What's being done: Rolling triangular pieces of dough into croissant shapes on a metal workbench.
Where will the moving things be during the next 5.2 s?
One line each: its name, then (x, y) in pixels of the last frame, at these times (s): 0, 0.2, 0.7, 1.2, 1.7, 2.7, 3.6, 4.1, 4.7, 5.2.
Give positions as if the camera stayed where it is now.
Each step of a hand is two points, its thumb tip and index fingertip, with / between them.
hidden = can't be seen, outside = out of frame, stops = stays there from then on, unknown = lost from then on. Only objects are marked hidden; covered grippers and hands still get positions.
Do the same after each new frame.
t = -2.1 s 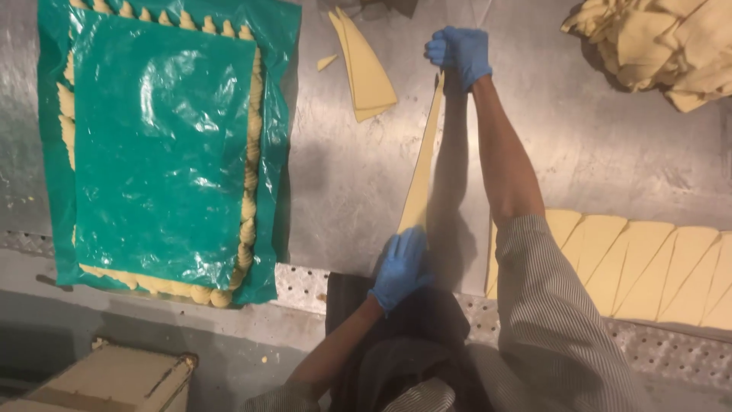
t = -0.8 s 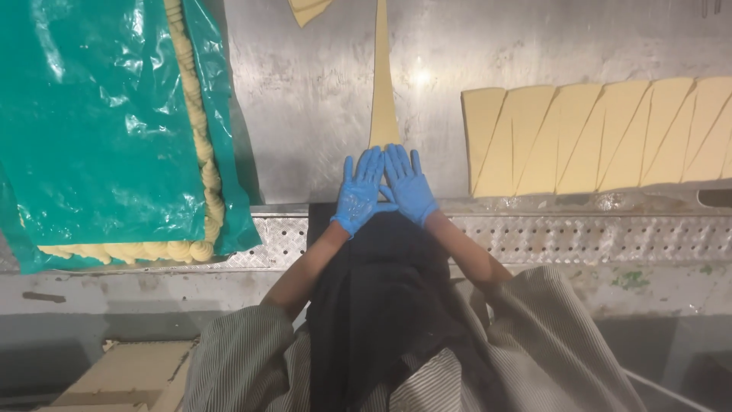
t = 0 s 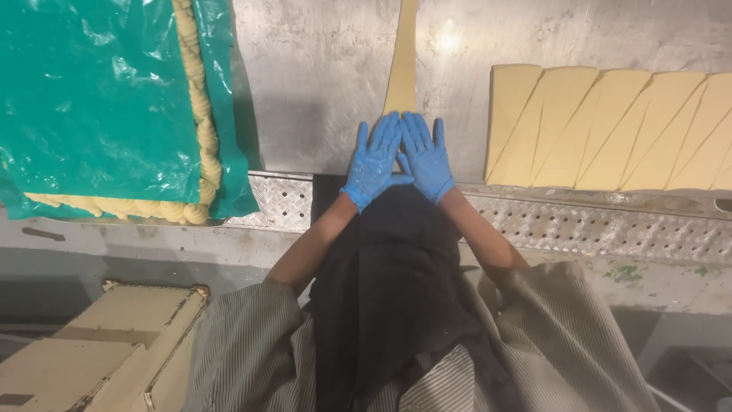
dough triangle (croissant): (403, 80) (399, 77) (398, 78) (398, 80) (397, 78) (426, 94) (444, 121) (451, 120) (459, 126) (457, 119)
left hand: (411, 179)/(398, 123) (408, 163)/(397, 116) (381, 123)/(392, 108) (384, 116)/(393, 102) (386, 114)/(393, 93) (413, 95)/(425, 76) (434, 136)/(447, 103) (439, 132)/(454, 99) (450, 144)/(468, 111) (445, 134)/(458, 111)
right hand: (398, 155)/(403, 121) (399, 147)/(404, 118) (399, 124)/(401, 110) (397, 123)/(399, 104) (396, 115)/(399, 98) (429, 107)/(437, 86) (459, 141)/(476, 134) (470, 137)/(485, 135) (469, 142)/(482, 140) (485, 145)/(496, 142)

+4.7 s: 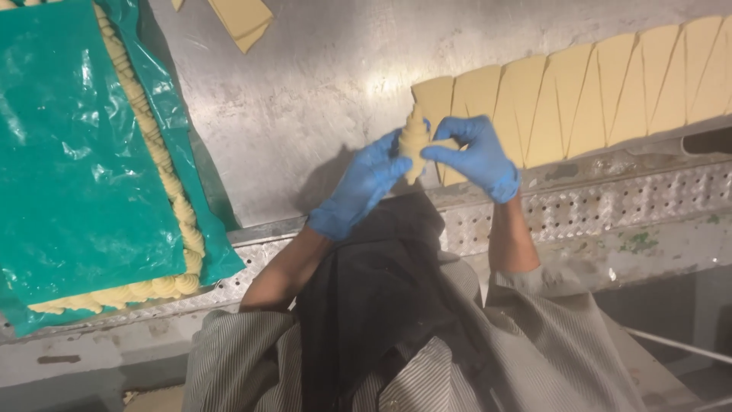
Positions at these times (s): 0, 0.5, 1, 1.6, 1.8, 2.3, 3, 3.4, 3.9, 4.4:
dough triangle (croissant): (414, 142) (410, 137) (417, 136) (423, 129) (429, 115) (394, 62) outside outside stops
dough triangle (croissant): (242, 15) (242, 15) (242, 15) (242, 15) (242, 15) (242, 15) (242, 15) outside outside outside
left hand: (407, 157)/(416, 127) (402, 150)/(410, 130) (411, 152)/(423, 127) (424, 145)/(431, 115) (432, 131)/(439, 102) (394, 83)/(395, 58) outside outside (307, 40)/(288, 11) (308, 39)/(292, 4)
right hand: (425, 152)/(437, 147) (438, 150)/(448, 145) (435, 148)/(443, 143) (441, 137)/(447, 134) (448, 122)/(452, 121) (404, 52)/(402, 37) outside (284, 3)/outside (292, 7)/outside outside

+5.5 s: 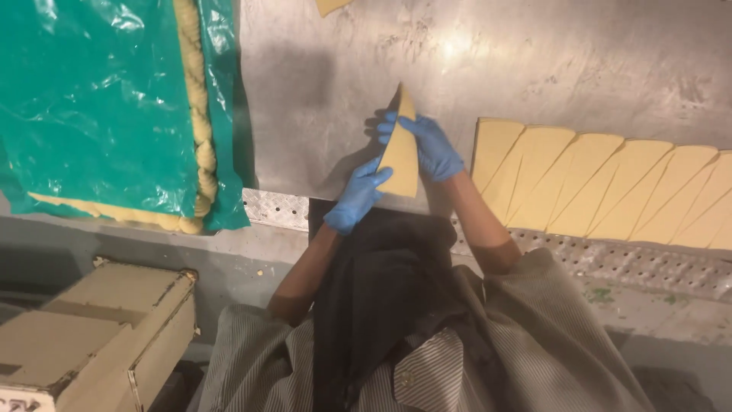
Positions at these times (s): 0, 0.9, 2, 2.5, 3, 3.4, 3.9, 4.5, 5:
dough triangle (croissant): (401, 151) (398, 127) (403, 93) (403, 90) (400, 93) (400, 93) (396, 96) (393, 95) (390, 92)
left hand: (388, 169)/(395, 158) (412, 197)/(403, 153) (414, 194)/(404, 148) (411, 193)/(403, 148) (387, 167)/(366, 116) (383, 182)/(368, 129) (387, 197)/(384, 138) (391, 187)/(385, 126) (374, 137)/(385, 125)
right hand: (400, 119)/(383, 118) (406, 107)/(393, 104) outside unknown

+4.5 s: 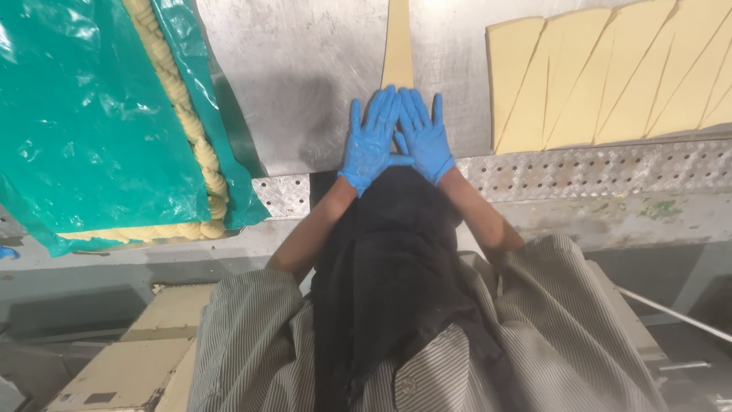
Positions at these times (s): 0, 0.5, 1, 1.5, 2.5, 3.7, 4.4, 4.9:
dough triangle (croissant): (398, 59) (394, 57) (393, 55) (388, 46) (406, 54) (430, 98) (436, 100) (432, 103)
left hand: (412, 162)/(395, 96) (385, 112)/(394, 96) (385, 111)/(391, 89) (383, 100)/(388, 74) (396, 62)/(396, 35) (423, 115)/(434, 79) (420, 115)/(433, 84) (430, 122)/(440, 83)
right hand: (396, 133)/(398, 98) (400, 113)/(400, 100) (398, 107)/(398, 92) (391, 99)/(394, 79) (406, 79)/(406, 26) (446, 111)/(458, 100) (453, 106)/(464, 101) (451, 113)/(459, 102)

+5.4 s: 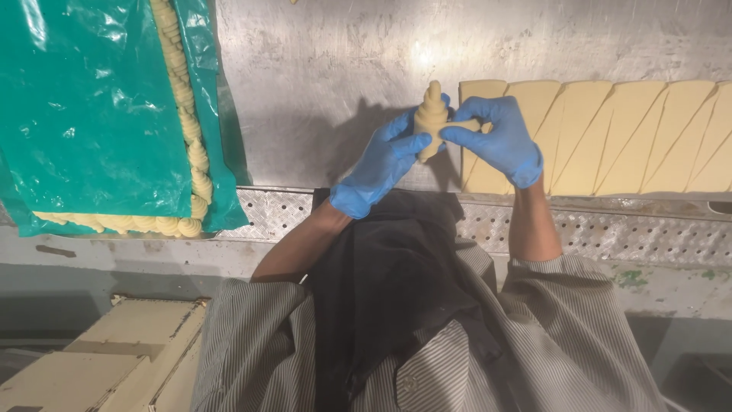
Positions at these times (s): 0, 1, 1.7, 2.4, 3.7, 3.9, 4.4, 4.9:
dough triangle (croissant): (431, 120) (436, 123) (419, 118) outside outside stops
dough triangle (croissant): hidden (294, 1) (294, 1) outside (394, 132) (392, 146) (384, 116) (386, 83)
left hand: (425, 138)/(436, 113) (431, 140)/(439, 110) (420, 135)/(426, 99) outside (388, 154)/(395, 147) (388, 179)/(393, 170) (418, 195)/(394, 153) (414, 167)/(392, 123)
right hand: (444, 134)/(453, 128) (450, 125)/(458, 123) (435, 114)/(442, 116) outside (410, 116)/(403, 123) (385, 125)/(371, 126) (369, 106)/(363, 109) outside

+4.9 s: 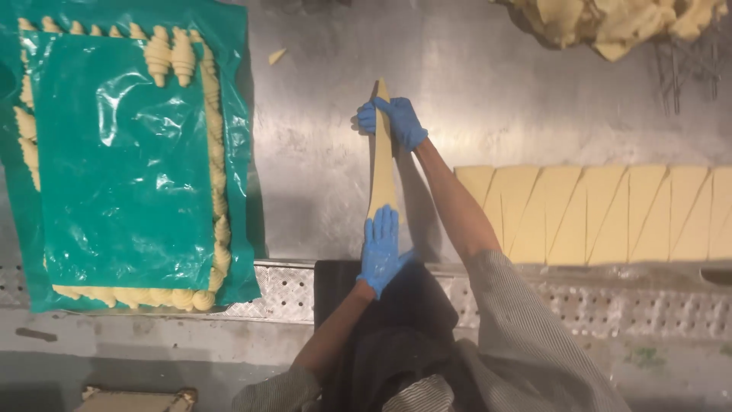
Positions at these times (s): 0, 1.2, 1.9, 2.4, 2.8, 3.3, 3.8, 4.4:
dough triangle (croissant): (383, 172) (401, 174) (401, 174) (388, 179) (384, 177) (387, 165) (390, 190) (394, 195)
left hand: (415, 249)/(392, 210) (404, 224)/(379, 192) (410, 259)/(383, 222) (417, 274)/(396, 230) (404, 259)/(389, 227) (378, 228)/(381, 219) (403, 278)/(390, 244) (413, 282)/(394, 239)
right hand: (375, 96)/(365, 105) (398, 67)/(396, 59) (416, 251)/(428, 217) (397, 261)/(398, 230) (403, 234)/(400, 211) (404, 227)/(400, 212) (401, 263)/(398, 241) (398, 267)/(398, 238)

